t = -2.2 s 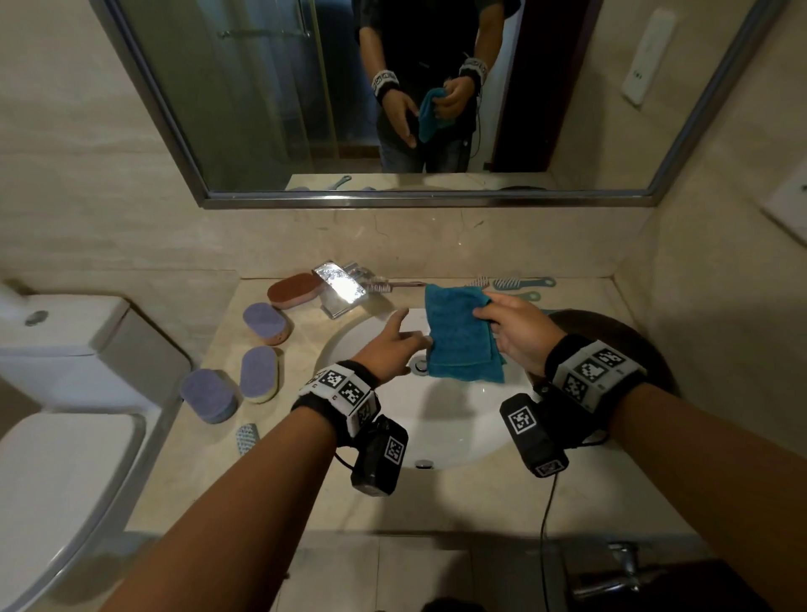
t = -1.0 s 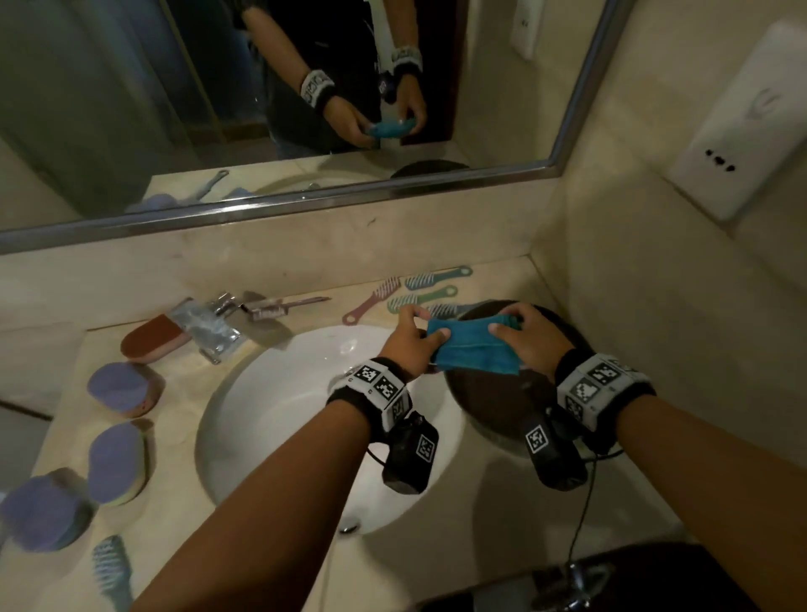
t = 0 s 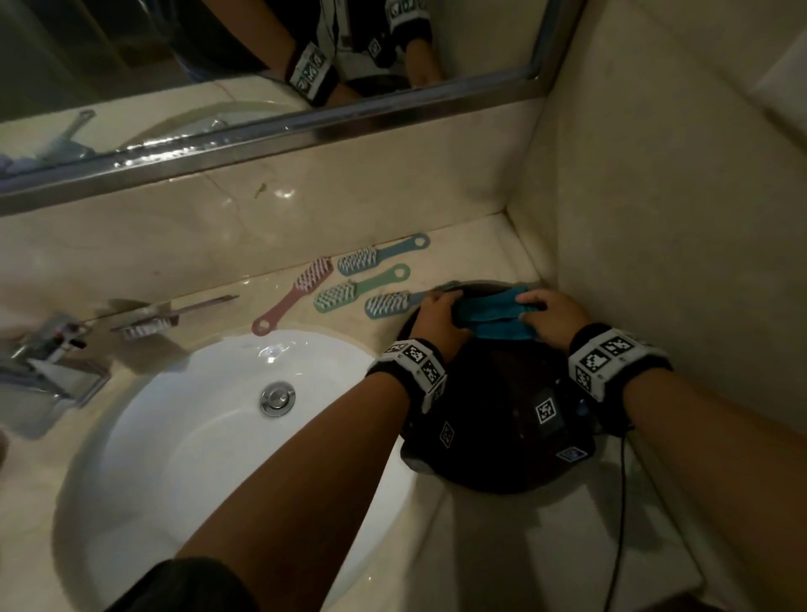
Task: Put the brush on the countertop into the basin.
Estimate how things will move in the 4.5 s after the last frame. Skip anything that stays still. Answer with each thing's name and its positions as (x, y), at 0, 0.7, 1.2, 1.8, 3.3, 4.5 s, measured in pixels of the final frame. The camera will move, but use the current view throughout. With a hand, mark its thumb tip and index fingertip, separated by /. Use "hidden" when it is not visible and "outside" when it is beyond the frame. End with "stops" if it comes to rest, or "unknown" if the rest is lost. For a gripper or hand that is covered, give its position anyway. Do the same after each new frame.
pink brush: (293, 295) (293, 295) (293, 295) (299, 286) (416, 366) (420, 393)
green brush: (361, 288) (361, 288) (361, 288) (345, 293) (467, 364) (446, 394)
left hand: (469, 331)/(458, 291) (362, 348)/(351, 305) (278, 334)/(272, 300) (273, 308)/(270, 284) (409, 394)/(411, 379) (382, 351)/(377, 305)
right hand: (521, 315)/(514, 300) (437, 303)/(435, 287) (356, 303)/(349, 287) (348, 297)/(339, 278) (474, 381)/(468, 353) (430, 319)/(428, 291)

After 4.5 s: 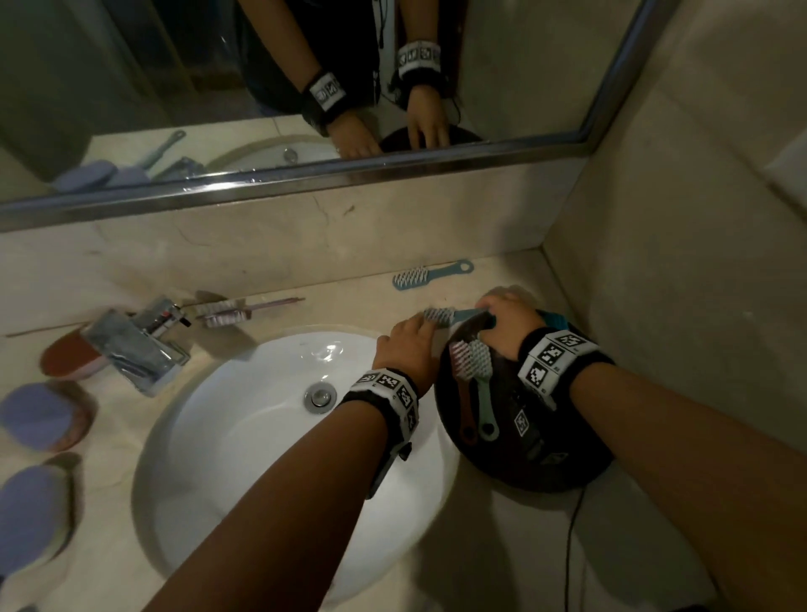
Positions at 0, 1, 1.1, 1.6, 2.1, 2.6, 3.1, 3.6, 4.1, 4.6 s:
blue brush: (431, 274) (423, 276) (420, 285) (417, 275) (456, 290) (543, 363) (544, 389) (534, 393) (534, 384) (523, 394)
blue brush: (454, 315) (454, 315) (454, 315) (412, 306) (452, 332) (525, 393) (519, 402) (509, 399) (510, 398) hidden
left hand: (438, 354)/(434, 316) (394, 314)/(400, 289) (395, 320)/(401, 293) (385, 321)/(390, 293) (401, 332)/(427, 303) (490, 382)/(511, 355) (505, 373)/(525, 360) (506, 368)/(517, 355) (497, 370)/(516, 351) (422, 357)/(411, 311)
right hand: (480, 331)/(477, 308) (425, 282)/(414, 258) (420, 287)/(411, 268) (421, 282)/(419, 267) (450, 300)/(451, 284) (534, 367)/(551, 371) (528, 371)/(542, 374) (525, 381)/(531, 367) (526, 377)/(532, 363) (459, 339)/(458, 305)

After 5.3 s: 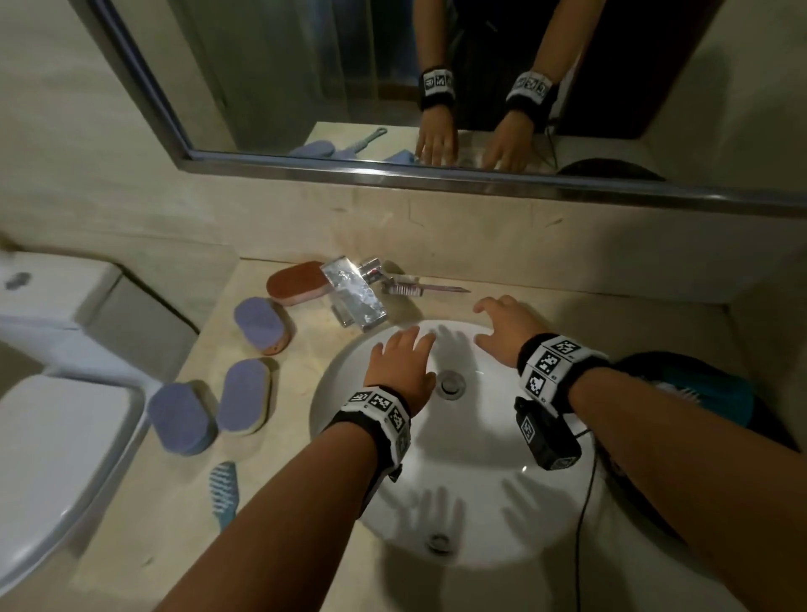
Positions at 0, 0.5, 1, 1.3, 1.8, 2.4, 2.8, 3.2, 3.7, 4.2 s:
pink brush: (421, 290) (421, 290) (429, 289) (440, 300) (450, 304) (528, 351) (614, 412) (690, 446) (710, 458) (718, 442)
blue brush: (422, 284) (422, 284) (420, 284) (429, 281) (454, 285) (561, 328) (704, 409) (797, 450) (757, 462) (778, 450)
left hand: (432, 368)/(430, 327) (438, 330)/(435, 295) (413, 309)/(421, 281) (414, 314)/(423, 287) (419, 318)/(432, 292) (497, 367)/(502, 361) (583, 416)/(583, 417) (660, 448)/(652, 438) (684, 453)/(673, 443) (686, 435)/(681, 424)
right hand: (475, 334)/(476, 307) (472, 300)/(464, 289) (452, 284)/(449, 281) (459, 285)/(459, 285) (483, 286)/(483, 292) (594, 335)/(592, 354) (751, 430)/(738, 426) outside (771, 485)/(775, 475) (799, 478)/(779, 468)

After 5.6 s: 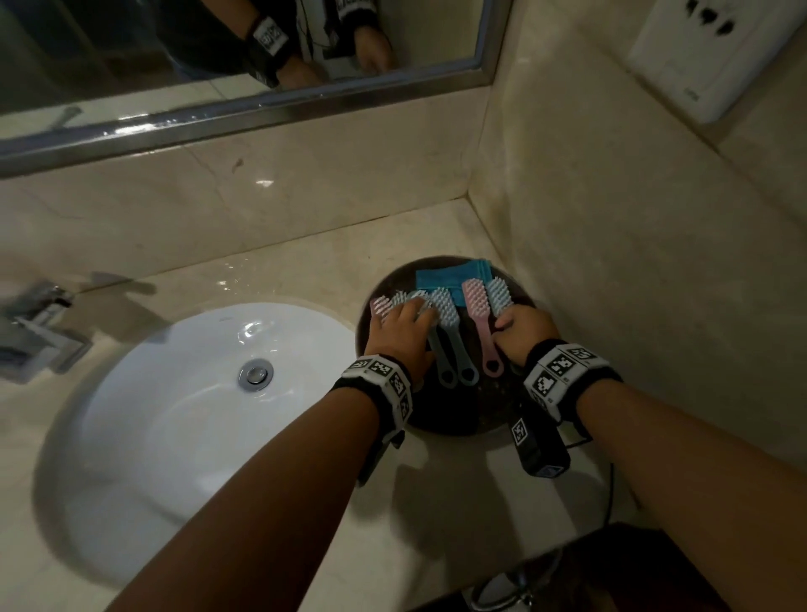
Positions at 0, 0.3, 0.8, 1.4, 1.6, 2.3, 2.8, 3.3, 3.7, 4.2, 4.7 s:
blue brush: outside outside outside outside outside outside (65, 520) (398, 408) (464, 367) (467, 316) (463, 307)
left hand: (434, 350)/(435, 304) (388, 340)/(382, 291) (122, 454)/(96, 407) outside outside outside (6, 538)/(16, 501) (346, 402)/(351, 374) (426, 354)/(426, 326) (445, 308)/(442, 272) (442, 295)/(441, 262)
right hand: (495, 326)/(499, 329) (454, 302)/(454, 323) (214, 376)/(219, 343) outside outside outside (84, 531)/(97, 519) (432, 431)/(417, 410) (485, 389)/(482, 380) (481, 338)/(487, 344) (463, 326)/(473, 333)

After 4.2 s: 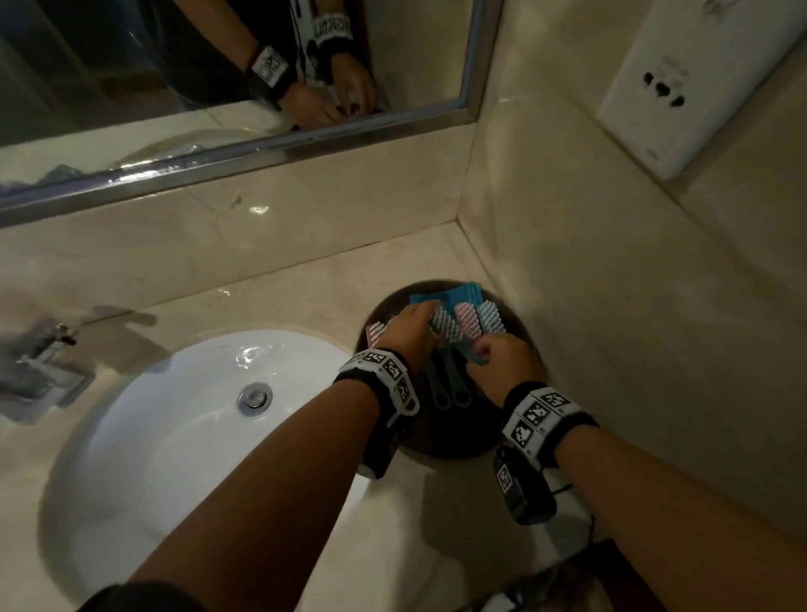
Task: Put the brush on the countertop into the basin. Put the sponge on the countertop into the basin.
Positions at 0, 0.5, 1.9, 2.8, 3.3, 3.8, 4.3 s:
purple sponge: outside outside outside outside outside outside (204, 478)
purple and yellow sponge: outside outside outside outside outside outside (294, 433)
left hand: (438, 334)/(434, 298) (435, 320)/(433, 287) (76, 504)/(58, 450) outside outside outside (217, 508)/(216, 424)
right hand: (473, 362)/(479, 368) (455, 350)/(465, 356) (163, 464)/(161, 419) outside outside outside/(11, 490) (289, 482)/(305, 379)

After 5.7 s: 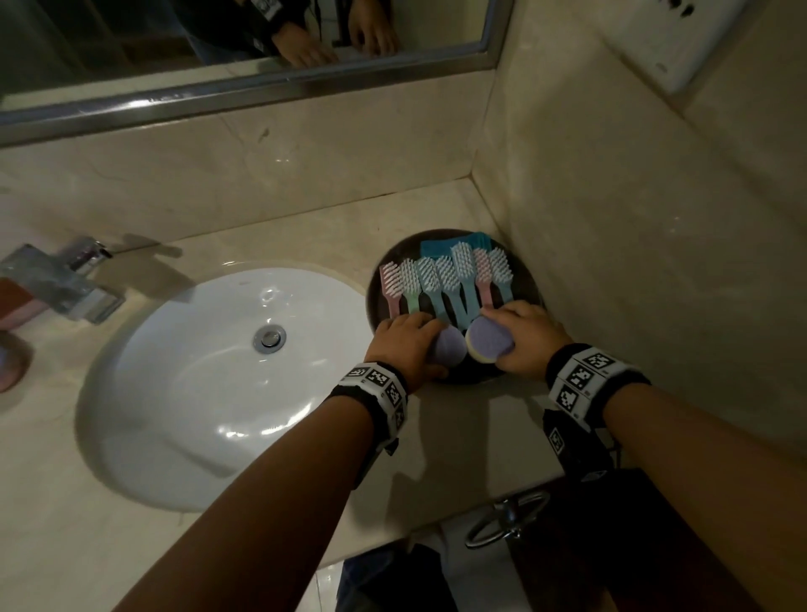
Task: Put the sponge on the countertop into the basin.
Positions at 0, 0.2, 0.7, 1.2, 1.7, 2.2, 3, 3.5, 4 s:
purple and orange sponge: (10, 362) (10, 362) (10, 362) (10, 362) (10, 362) (10, 362) (14, 361) (1, 357) outside
left hand: (445, 367)/(443, 319) (442, 362)/(439, 321) (425, 351)/(421, 301) (178, 348)/(163, 288) outside outside outside outside outside
right hand: (496, 357)/(485, 305) (488, 357)/(481, 307) (482, 339)/(473, 293) (282, 329)/(262, 276) outside outside outside (19, 317)/outside outside

